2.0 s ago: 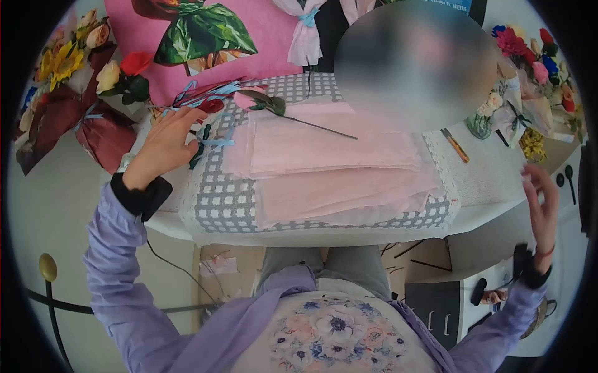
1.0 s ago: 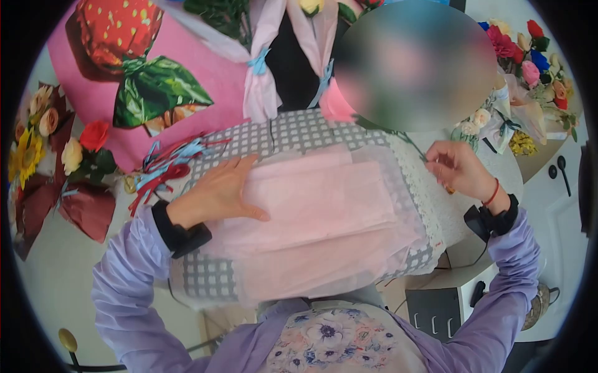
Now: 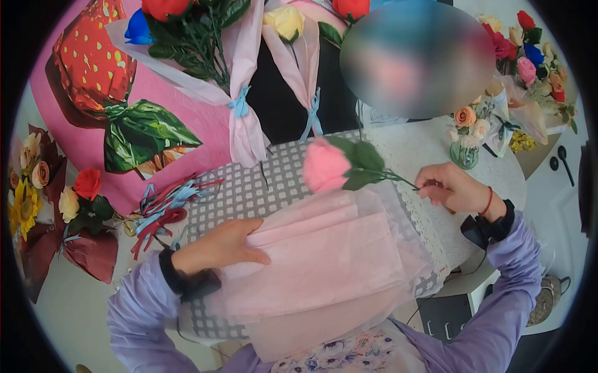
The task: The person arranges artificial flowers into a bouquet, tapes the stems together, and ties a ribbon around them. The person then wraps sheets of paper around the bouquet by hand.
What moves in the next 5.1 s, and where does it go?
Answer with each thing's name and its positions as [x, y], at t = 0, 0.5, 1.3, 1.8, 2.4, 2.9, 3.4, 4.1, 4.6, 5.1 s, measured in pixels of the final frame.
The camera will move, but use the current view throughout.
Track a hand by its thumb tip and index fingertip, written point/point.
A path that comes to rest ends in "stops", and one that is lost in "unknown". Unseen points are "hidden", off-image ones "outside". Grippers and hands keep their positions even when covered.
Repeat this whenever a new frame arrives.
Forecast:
pink artificial rose: [353, 168] [284, 189] [287, 198] stops
red artificial rose: [346, 26] [346, 26] [346, 26] [346, 26] [346, 26] [346, 26] [346, 26] [346, 26] [369, 30] [343, 33]
yellow artificial rose: [288, 30] [288, 30] [257, 148] [244, 239] [228, 241] [227, 246] [256, 160] [404, 37] [410, 28] [399, 28]
small pink paper wrapper with blue ribbon: [304, 79] [304, 79] [349, 66] [294, 225] [314, 232] [310, 234] [325, 167] [401, 72] [402, 63] [396, 60]
left hand: [267, 261]/[265, 229] [259, 251]/[248, 238] [266, 268]/[266, 225] [266, 312]/[264, 263] [288, 250]/[301, 226] [287, 249]/[298, 231] [297, 257]/[322, 226] [378, 131]/[372, 112] [375, 111]/[371, 94] [368, 133]/[363, 114]
right hand: [424, 192]/[425, 192] [362, 193]/[362, 189] [339, 87]/[338, 90] [345, 233]/[341, 224] [328, 223]/[328, 218] [333, 237]/[335, 226] [385, 207]/[390, 194] [392, 113]/[401, 113] [392, 105]/[401, 104] [386, 101]/[395, 102]

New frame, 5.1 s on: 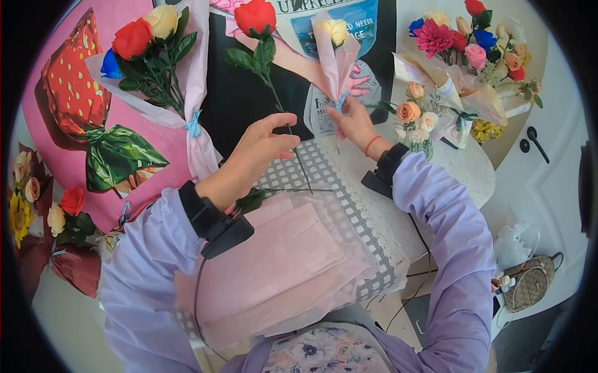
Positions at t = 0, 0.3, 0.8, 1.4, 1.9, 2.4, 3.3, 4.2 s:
pink artificial rose: [257, 196] [257, 196] [257, 196] [230, 200] [208, 218] [228, 251] [238, 236] [214, 214]
red artificial rose: [263, 56] [249, 70] [230, 155] [224, 225] [199, 260] [206, 193] [249, 201] [249, 201]
left hand: [295, 138]/[297, 123] [291, 151]/[296, 132] [249, 213]/[274, 169] unknown
right hand: [328, 109]/[339, 109] [334, 106]/[346, 101] [285, 177]/[283, 171] [289, 192]/[282, 189] [286, 216]/[286, 218] [297, 201]/[298, 206] [275, 234]/[269, 231] [267, 199]/[227, 192]

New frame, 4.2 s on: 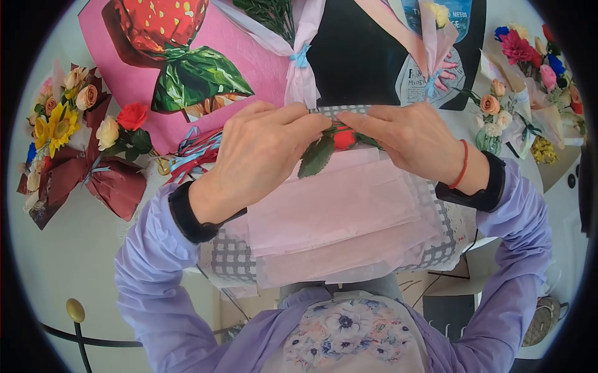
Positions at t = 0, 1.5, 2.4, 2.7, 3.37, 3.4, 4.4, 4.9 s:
pink artificial rose: [327, 135] [340, 170] [316, 93] [320, 60] [322, 59] [323, 59] [324, 74] [371, 129]
left hand: [311, 136]/[323, 122] [315, 169]/[332, 167] [259, 71]/[275, 64] [317, 98]/[327, 87] [325, 56]/[292, 15] [326, 56]/[294, 12] [331, 69]/[299, 23] [311, 165]/[313, 149]
right hand: [382, 135]/[349, 116] [381, 160]/[348, 161] [372, 127]/[368, 141] [359, 110]/[347, 116] [359, 106]/[346, 99] [359, 107]/[345, 101] [368, 97]/[357, 100] [401, 160]/[401, 154]

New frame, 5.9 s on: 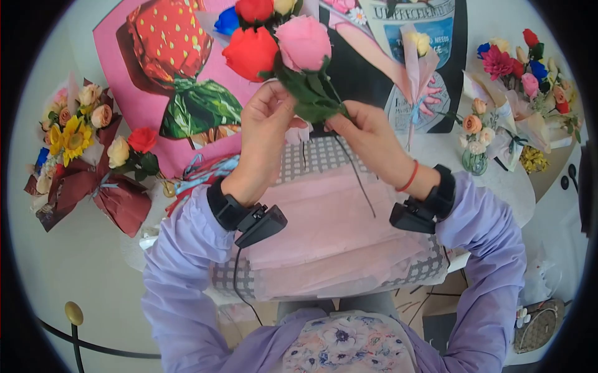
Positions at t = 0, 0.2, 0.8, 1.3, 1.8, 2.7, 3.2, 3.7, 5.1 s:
pink artificial rose: [313, 70] [345, 45] [356, 62] [413, 84] [413, 49] [394, 58] [367, 54] [352, 56] [393, 80]
red artificial rose: [276, 75] [275, 56] [297, 61] [353, 88] [345, 46] [335, 47] [326, 54] [302, 70] [324, 93]
left hand: [298, 94]/[298, 88] [305, 88]/[304, 82] [323, 102]/[320, 89] [388, 119]/[387, 115] [370, 67]/[372, 82] [352, 116]/[364, 117] [354, 125]/[362, 129] [345, 126]/[352, 128] [357, 139]/[360, 142]
right hand: [326, 120]/[325, 131] [335, 95]/[324, 111] [333, 118]/[318, 110] [360, 150]/[348, 133] [353, 140]/[342, 132] [349, 148]/[337, 152] [354, 145]/[355, 151] [351, 140]/[358, 142] [394, 100]/[371, 10]

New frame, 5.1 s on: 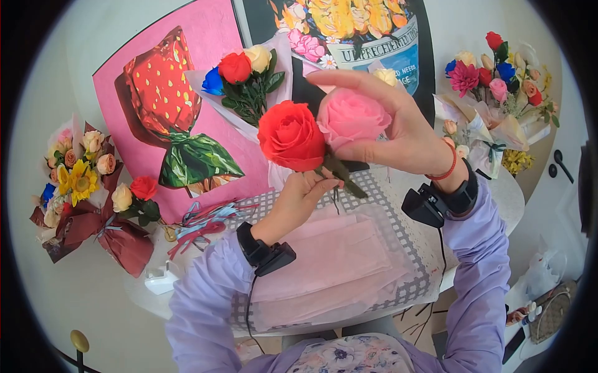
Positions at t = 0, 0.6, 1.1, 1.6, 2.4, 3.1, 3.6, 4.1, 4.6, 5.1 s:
pink artificial rose: [349, 131] [304, 111] [235, 108] [255, 214] [281, 232] stops
red artificial rose: [299, 145] [269, 129] [212, 139] [240, 225] [241, 239] stops
yellow artificial rose: [383, 77] [385, 81] [386, 84] [352, 122] [271, 217] [291, 246] [258, 237] [301, 246] [301, 245] [288, 239]
small pink paper wrapper with blue ribbon: [388, 120] [388, 120] [389, 116] [379, 115] [305, 218] [310, 237] [313, 236] [314, 235] [312, 241] [315, 235]
left hand: [331, 182]/[334, 184] [323, 176]/[332, 175] [298, 166]/[309, 167] [284, 240]/[293, 241] [273, 265]/[280, 267] [289, 252]/[291, 242] [301, 259]/[309, 243] [295, 250]/[302, 244] [294, 243]/[295, 241] [281, 237]/[281, 235]
right hand: [341, 154]/[316, 82] [385, 70]/[359, 48] [390, 133]/[398, 126] [387, 139]/[389, 138] [344, 225]/[348, 219] [343, 239]/[335, 237] [336, 239]/[336, 237] [338, 238]/[342, 238] [351, 249]/[346, 242] [358, 243]/[353, 237]

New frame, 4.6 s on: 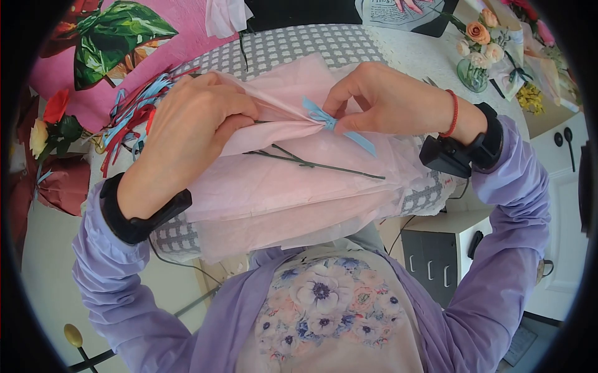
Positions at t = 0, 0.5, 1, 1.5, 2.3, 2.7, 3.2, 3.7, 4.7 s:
pink artificial rose: [280, 149] [280, 149] [280, 149] [280, 149] [280, 149] [280, 149] [280, 149] [214, 109] hidden
red artificial rose: [257, 153] [257, 153] [257, 153] [257, 153] [257, 153] [257, 153] [257, 153] [192, 137] hidden
yellow artificial rose: [257, 121] [234, 112] [215, 105] [209, 100] [208, 121] [226, 132] [238, 124] [233, 140] hidden
small pink paper wrapper with blue ribbon: [276, 112] [281, 103] [276, 95] [284, 92] [415, 51] [441, 61] stops
left hand: [244, 118]/[245, 115] [220, 110]/[220, 106] [194, 102]/[197, 99] [185, 99]/[188, 96] [160, 124]/[162, 121] [190, 129]/[192, 125] [209, 124]/[213, 117] [191, 139]/[191, 128] unknown
right hand: [345, 130]/[336, 117] [357, 121]/[347, 110] [362, 115]/[353, 104] [378, 109]/[370, 101] [448, 84]/[444, 68] [470, 106]/[471, 92] [358, 127]/[354, 96] [273, 145]/[276, 132] outside

